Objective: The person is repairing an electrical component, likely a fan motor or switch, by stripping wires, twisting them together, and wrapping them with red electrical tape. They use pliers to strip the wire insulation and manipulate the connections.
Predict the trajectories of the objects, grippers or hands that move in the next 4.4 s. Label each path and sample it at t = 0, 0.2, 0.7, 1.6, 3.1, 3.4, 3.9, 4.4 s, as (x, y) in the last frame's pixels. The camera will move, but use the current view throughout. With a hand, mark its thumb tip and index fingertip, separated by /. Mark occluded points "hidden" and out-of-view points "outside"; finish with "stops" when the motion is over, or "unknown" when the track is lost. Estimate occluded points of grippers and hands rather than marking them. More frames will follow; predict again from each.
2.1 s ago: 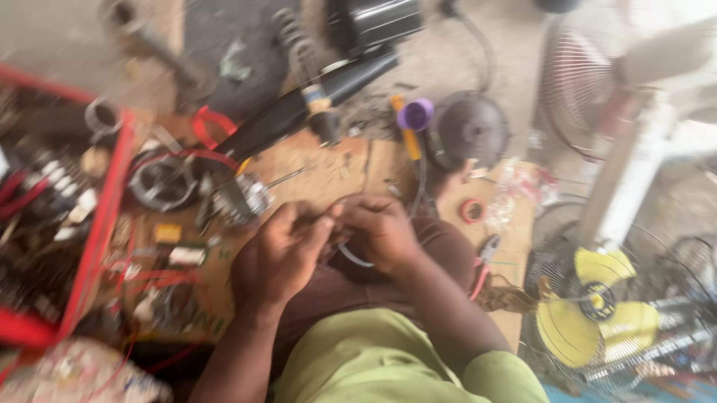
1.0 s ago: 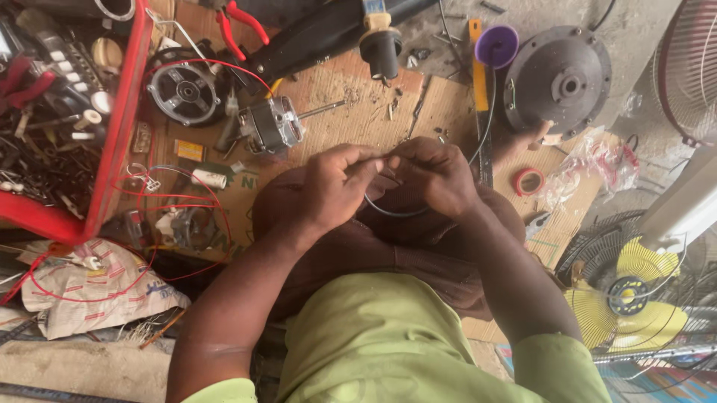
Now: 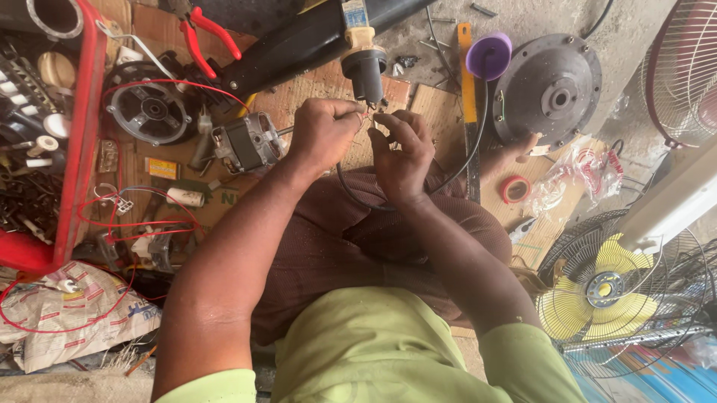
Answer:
black power cord: (439, 188) (440, 187) (440, 186) (441, 184) (441, 181) (439, 182) (454, 173) (441, 182)
right hand: (372, 132)/(379, 116) (369, 126)/(376, 111) (368, 124)/(375, 112) (381, 112)/(374, 116) (383, 125)/(386, 112) (371, 118)/(376, 111) (369, 108)/(357, 103) (375, 104)/(374, 106)

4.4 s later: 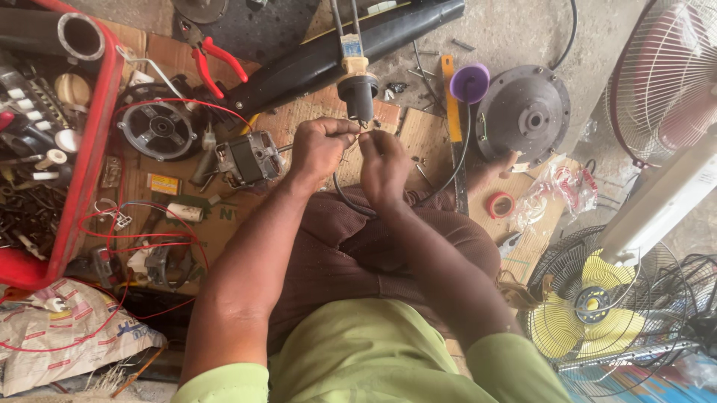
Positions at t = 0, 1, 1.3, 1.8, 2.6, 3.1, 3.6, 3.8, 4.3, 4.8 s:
pink-handled combination pliers: (509, 244) (509, 244) (496, 253) (483, 264) (635, 311) (575, 270) (553, 209) (474, 174) (430, 172) (425, 171)
black power cord: (432, 196) (445, 187) (357, 215) (370, 219) (385, 214) (413, 200) (412, 203) (416, 206) stops
left hand: (359, 132)/(364, 125) (356, 132)/(362, 123) (335, 140)/(342, 136) (328, 129)/(327, 129) (353, 134)/(347, 129) (356, 134)/(349, 127) (369, 131)/(366, 135) (370, 128)/(374, 130) (385, 121)/(390, 121) (387, 122)/(394, 121)
right hand: (370, 124)/(369, 126) (364, 125)/(357, 127) (463, 189)/(464, 185) (457, 260)/(479, 271) (598, 341)/(588, 327) (552, 312)/(545, 292) (516, 278)/(503, 234) (465, 220)/(474, 199) (431, 208)/(440, 193) (429, 204)/(437, 191)

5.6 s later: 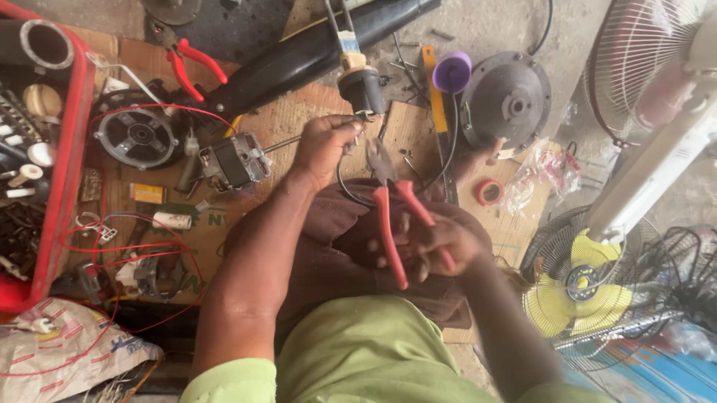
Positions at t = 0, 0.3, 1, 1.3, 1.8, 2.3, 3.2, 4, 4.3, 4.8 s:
pink-handled combination pliers: (395, 199) (463, 172) (416, 171) (411, 170) (398, 193) (395, 217) (424, 288) stops
black power cord: (426, 189) (414, 194) (403, 201) (401, 201) (418, 188) (419, 187) (441, 182) (409, 197) (421, 195) (435, 178)
left hand: (368, 120)/(374, 118) (369, 120)/(375, 117) (365, 120)/(375, 115) (366, 120)/(375, 117) (359, 124)/(367, 120) (339, 135)/(345, 128) (302, 127)/(298, 123) (310, 129)/(313, 130) (312, 149)/(308, 133) (279, 159)/(258, 140)
right hand: (431, 251)/(401, 222) (470, 234)/(460, 205) (433, 207)/(428, 190) (433, 204)/(428, 191) (419, 230)/(416, 226) (428, 267)/(411, 248) (348, 149)/(338, 143) (309, 109)/(298, 115) (420, 146)/(416, 141) (471, 200)/(475, 192)

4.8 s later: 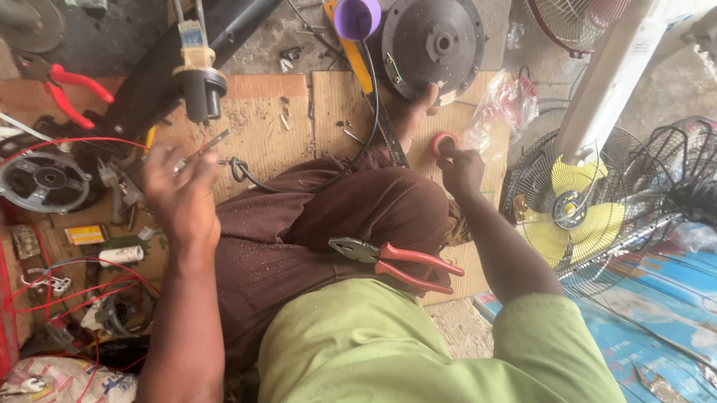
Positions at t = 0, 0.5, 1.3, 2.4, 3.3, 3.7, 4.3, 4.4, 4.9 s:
red electrical tape roll: (444, 146) (375, 163) (296, 196) (232, 143) (245, 134) (229, 142) (231, 142) (230, 144) (171, 132)
black power cord: (325, 185) (325, 185) (325, 185) (365, 145) (342, 166) (336, 170) (337, 169) (339, 169) (326, 173)
left hand: (204, 162)/(175, 148) (386, 196)/(378, 155) (283, 186)/(291, 190) (222, 132)/(226, 125) (206, 133)/(207, 119) (216, 131)/(220, 121) (224, 132)/(225, 122) (223, 130)/(225, 123) (223, 138)/(227, 129)
right hand: (434, 152)/(436, 142) (411, 153)/(389, 151) (317, 201)/(313, 196) (255, 141)/(258, 136) (265, 129)/(271, 121) (256, 133)/(262, 126) (252, 135)/(258, 128) (254, 137)/(260, 131) (192, 82)/(184, 78)

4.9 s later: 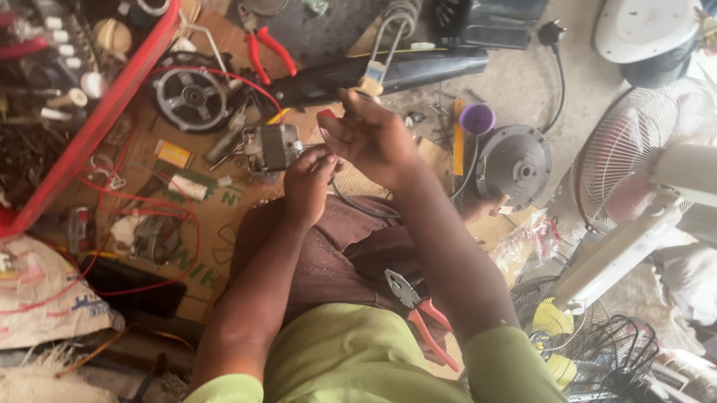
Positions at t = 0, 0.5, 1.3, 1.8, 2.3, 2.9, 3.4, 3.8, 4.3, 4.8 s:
red electrical tape roll: (328, 127) (328, 131) (346, 157) (316, 127) (342, 151) (329, 131) (333, 150) (353, 153) (330, 140) (360, 157)
black power cord: (394, 218) (407, 222) (408, 216) (394, 216) (442, 202) (398, 209) (393, 215) (397, 206) (461, 176) (444, 195)
left hand: (336, 148)/(342, 143) (332, 136)/(339, 139) (341, 143)/(341, 143) (336, 137)/(336, 150) (331, 126)/(339, 146) (342, 152)/(334, 147) (320, 131)/(333, 135) (336, 143)/(337, 138) (328, 136)/(339, 155) (346, 153)/(339, 143)
right hand: (358, 102)/(344, 94) (362, 160)/(361, 140) (356, 167)/(358, 162) (352, 90)/(337, 93) (339, 168)/(344, 143) (365, 92)/(345, 90) (335, 165)/(339, 141) (353, 165)/(357, 152) (339, 116)/(341, 104) (351, 172)/(357, 159)

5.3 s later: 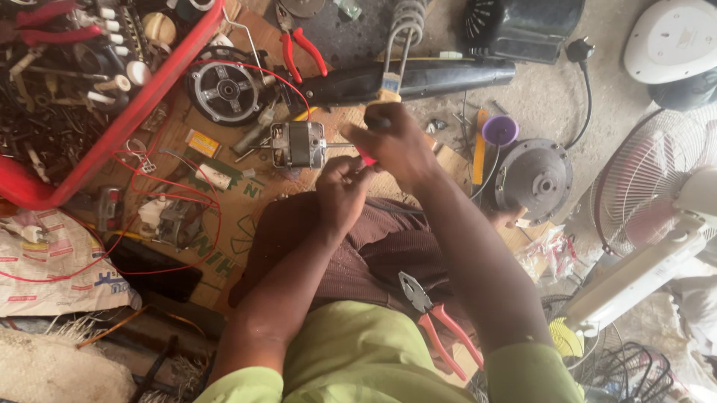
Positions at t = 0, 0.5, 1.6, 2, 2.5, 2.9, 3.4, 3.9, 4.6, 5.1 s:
red electrical tape roll: (366, 158) (368, 155) (366, 149) (376, 157) (367, 159) (357, 148) (376, 160) (340, 143) (322, 93) (323, 107)
black power cord: (476, 193) (465, 213) (466, 194) (456, 193) (466, 185) (430, 205) (448, 192) (410, 197) (394, 165) (435, 159)
coiled immersion heater: (391, 84) (391, 84) (391, 84) (391, 84) (391, 84) (391, 84) (391, 84) (370, 83) (386, 63) (385, 61)
left hand: (379, 161)/(371, 164) (358, 137)/(368, 145) (361, 137)/(373, 153) (365, 148)/(364, 152) (366, 154)/(367, 149) (351, 130)/(363, 152) (367, 146)/(368, 139) (345, 160)/(350, 150) (347, 113)/(342, 113) (310, 87)/(317, 129)
right hand: (351, 130)/(373, 120) (367, 167)/(373, 150) (387, 159)/(391, 144) (374, 171)/(379, 157) (350, 136)/(363, 115) (386, 146)/(391, 136) (368, 172)/(372, 156) (344, 130)/(346, 98) (340, 108)/(352, 70) (335, 120)/(329, 87)

